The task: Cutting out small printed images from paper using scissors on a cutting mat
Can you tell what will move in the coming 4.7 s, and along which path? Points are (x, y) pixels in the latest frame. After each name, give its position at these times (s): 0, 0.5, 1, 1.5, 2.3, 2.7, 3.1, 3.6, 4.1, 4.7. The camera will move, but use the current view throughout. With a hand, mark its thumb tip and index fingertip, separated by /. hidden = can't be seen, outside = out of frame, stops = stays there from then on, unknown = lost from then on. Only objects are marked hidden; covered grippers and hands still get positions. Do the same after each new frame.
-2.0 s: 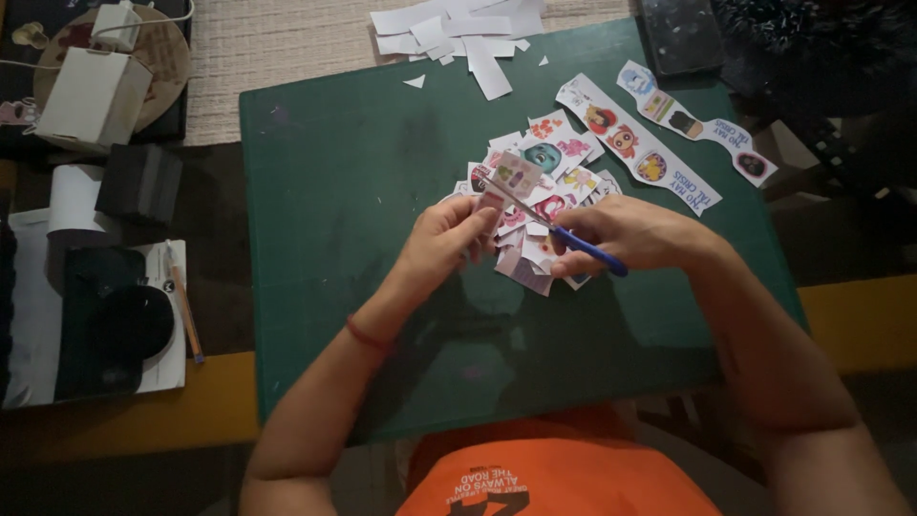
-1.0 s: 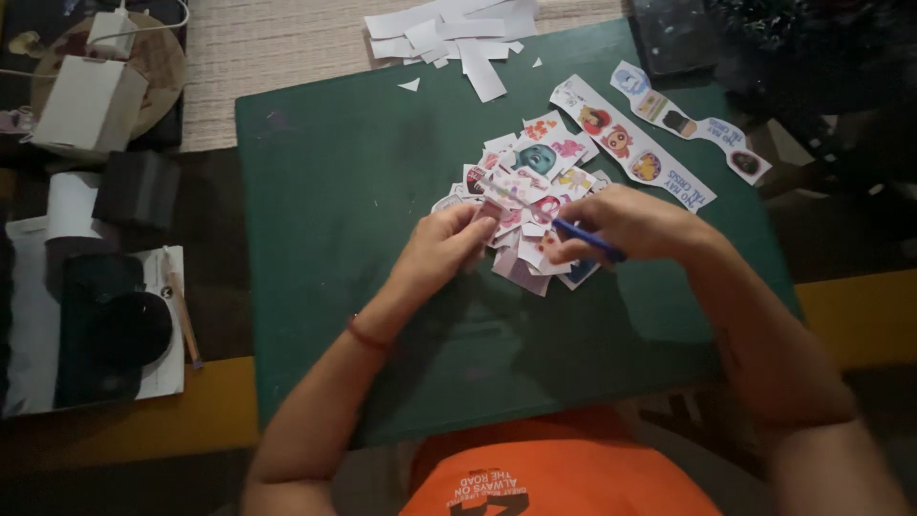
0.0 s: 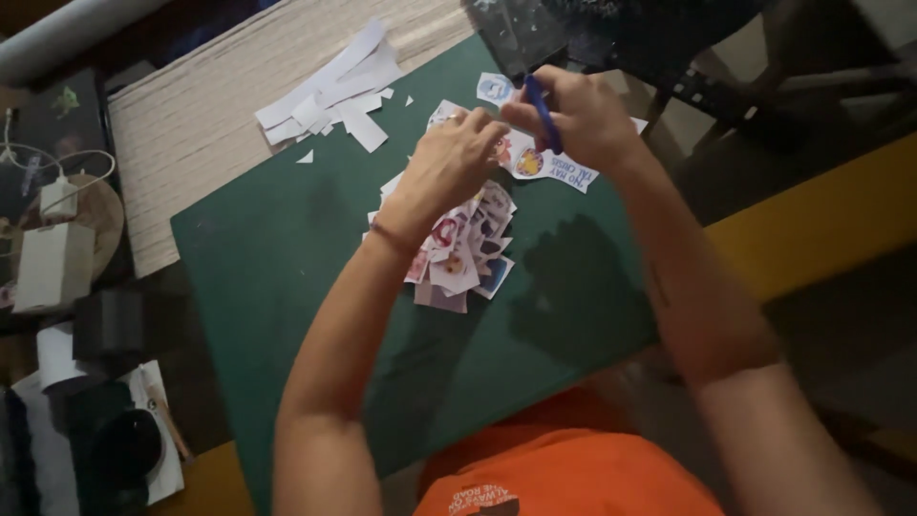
blue-handled scissors: (533, 89) (530, 83) (496, 101) (510, 161) (435, 232) (432, 235) (431, 236) (429, 238) (430, 233) (432, 258)
wide paper strip with cartoon prints: (513, 153) (498, 154) (389, 170) (413, 215) (362, 221) (376, 236) (378, 234) (387, 239) (358, 240) (354, 239)
left hand: (503, 156)/(506, 131) (493, 150)/(498, 117) (361, 189)/(364, 177) (380, 231)/(381, 208) (326, 238)/(324, 224) (333, 251)/(336, 235) (339, 250)/(342, 231) (346, 250)/(349, 229) (326, 233)/(327, 219) (320, 232)/(318, 222)
right hand: (498, 114)/(516, 109) (491, 107)/(519, 104) (473, 131)/(489, 123) (491, 195)/(508, 184) (432, 272)/(451, 259) (427, 274)/(444, 263) (429, 276)/(445, 263) (427, 277)/(450, 267) (426, 268)/(448, 261) (435, 297)/(448, 282)

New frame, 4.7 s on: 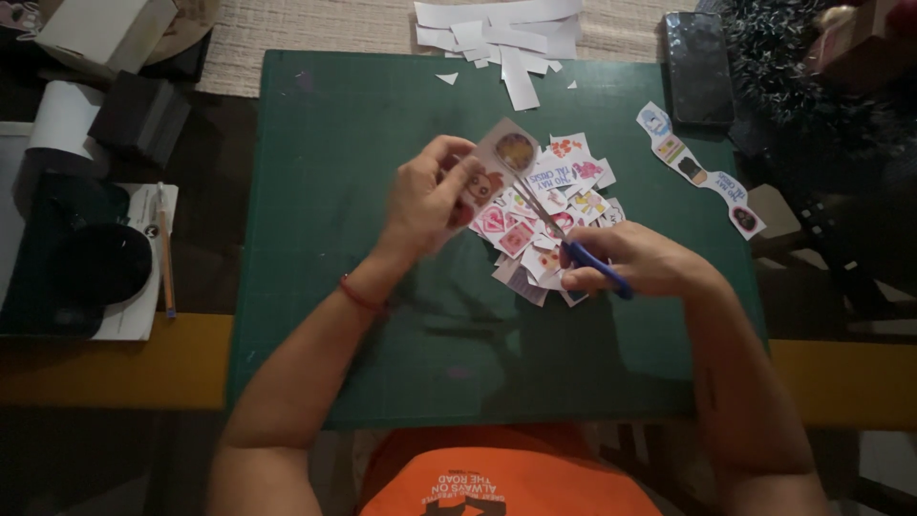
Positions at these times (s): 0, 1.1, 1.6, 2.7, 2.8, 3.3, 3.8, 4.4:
blue-handled scissors: (567, 245) (578, 232) (572, 233) (575, 235) (579, 229) stops
wide paper strip with cartoon prints: (483, 186) (502, 202) (494, 229) (501, 196) (505, 191) (512, 195) stops
left hand: (477, 163)/(478, 153) (490, 186)/(494, 194) (500, 201)/(503, 209) (493, 165)/(503, 184) (508, 188)/(512, 186) (513, 197)/(513, 207) (516, 202)/(513, 214) (515, 192)/(516, 210)
right hand: (558, 283)/(562, 275) (568, 271)/(575, 265) (563, 272)/(577, 267) (564, 275)/(574, 266) (567, 271)/(576, 263) (570, 275)/(574, 264) (573, 274)/(577, 264) (574, 274)/(583, 265)

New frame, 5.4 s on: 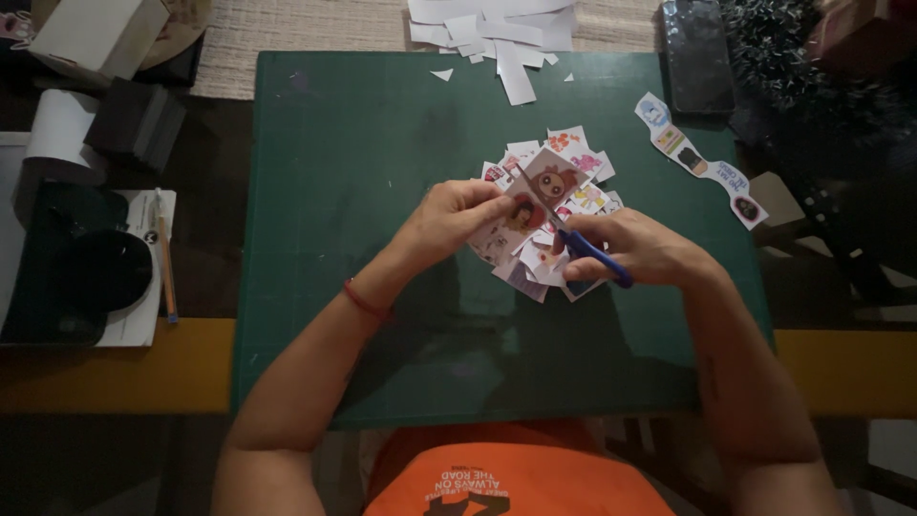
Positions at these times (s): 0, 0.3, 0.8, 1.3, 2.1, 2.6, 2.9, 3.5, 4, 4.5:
left hand: (515, 202)/(516, 219) (511, 204)/(511, 219) (519, 206)/(516, 222) (507, 191)/(511, 208) (513, 199)/(515, 214) (515, 202)/(516, 214) (511, 191)/(515, 207) (502, 188)/(508, 202) (512, 201)/(515, 210) (511, 191)/(516, 207)

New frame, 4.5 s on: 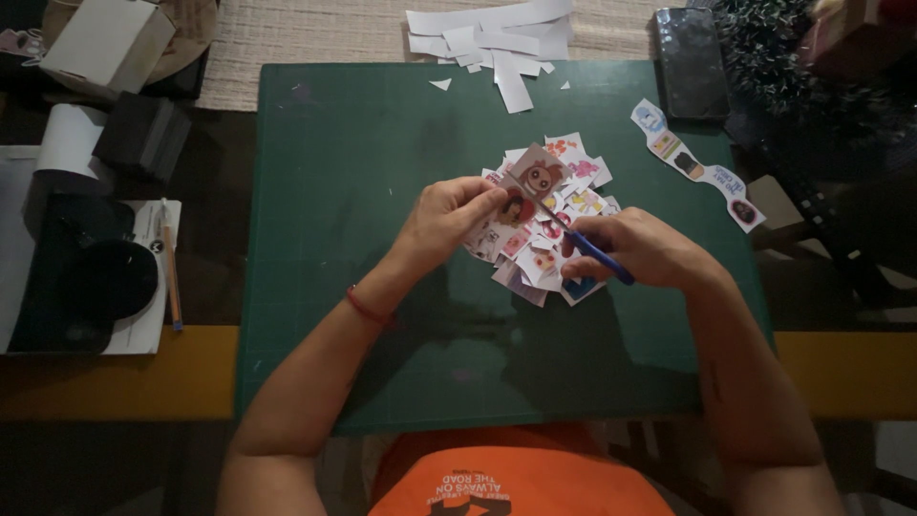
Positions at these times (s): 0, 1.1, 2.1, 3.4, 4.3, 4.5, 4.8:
wide paper strip with cartoon prints: (513, 205) (520, 222) (519, 224) (509, 200) (517, 220) (510, 206) (518, 222)

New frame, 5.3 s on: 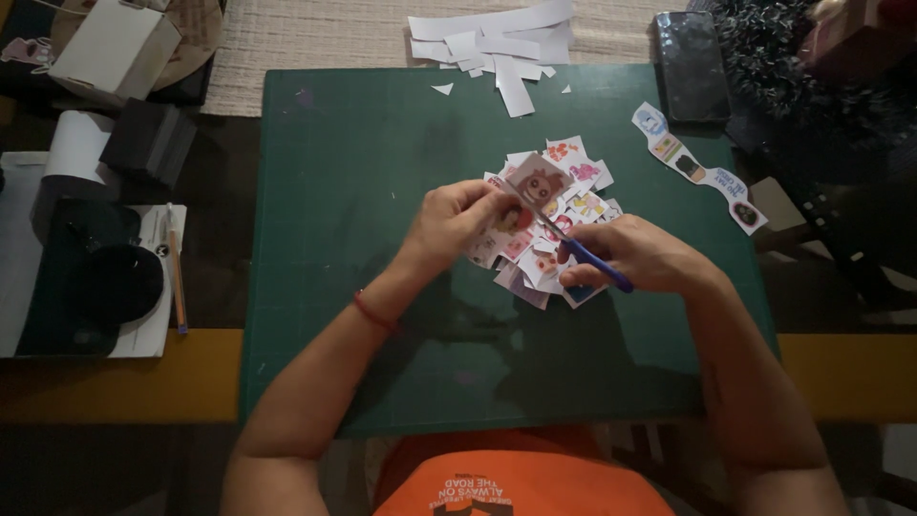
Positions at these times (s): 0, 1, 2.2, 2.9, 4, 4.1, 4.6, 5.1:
blue-handled scissors: (566, 241) (566, 240) (575, 226) (599, 190) (568, 239) stops
wide paper strip with cartoon prints: (514, 212) (520, 221) (507, 225) (540, 212) (523, 187) (523, 188) (534, 200) (537, 200)
left hand: (508, 198)/(516, 209) (510, 203)/(517, 213) (508, 195)/(516, 206) (519, 232)/(521, 243) (497, 212)/(507, 219) (499, 210)/(508, 220) (517, 218)/(518, 233) (520, 204)/(521, 222)
right hand: (557, 280)/(561, 266) (555, 281)/(561, 267) (564, 267)/(567, 253) (576, 218)/(582, 226) (559, 281)/(561, 267) (561, 278)/(566, 266) (553, 283)/(561, 268) (554, 281)/(559, 267)

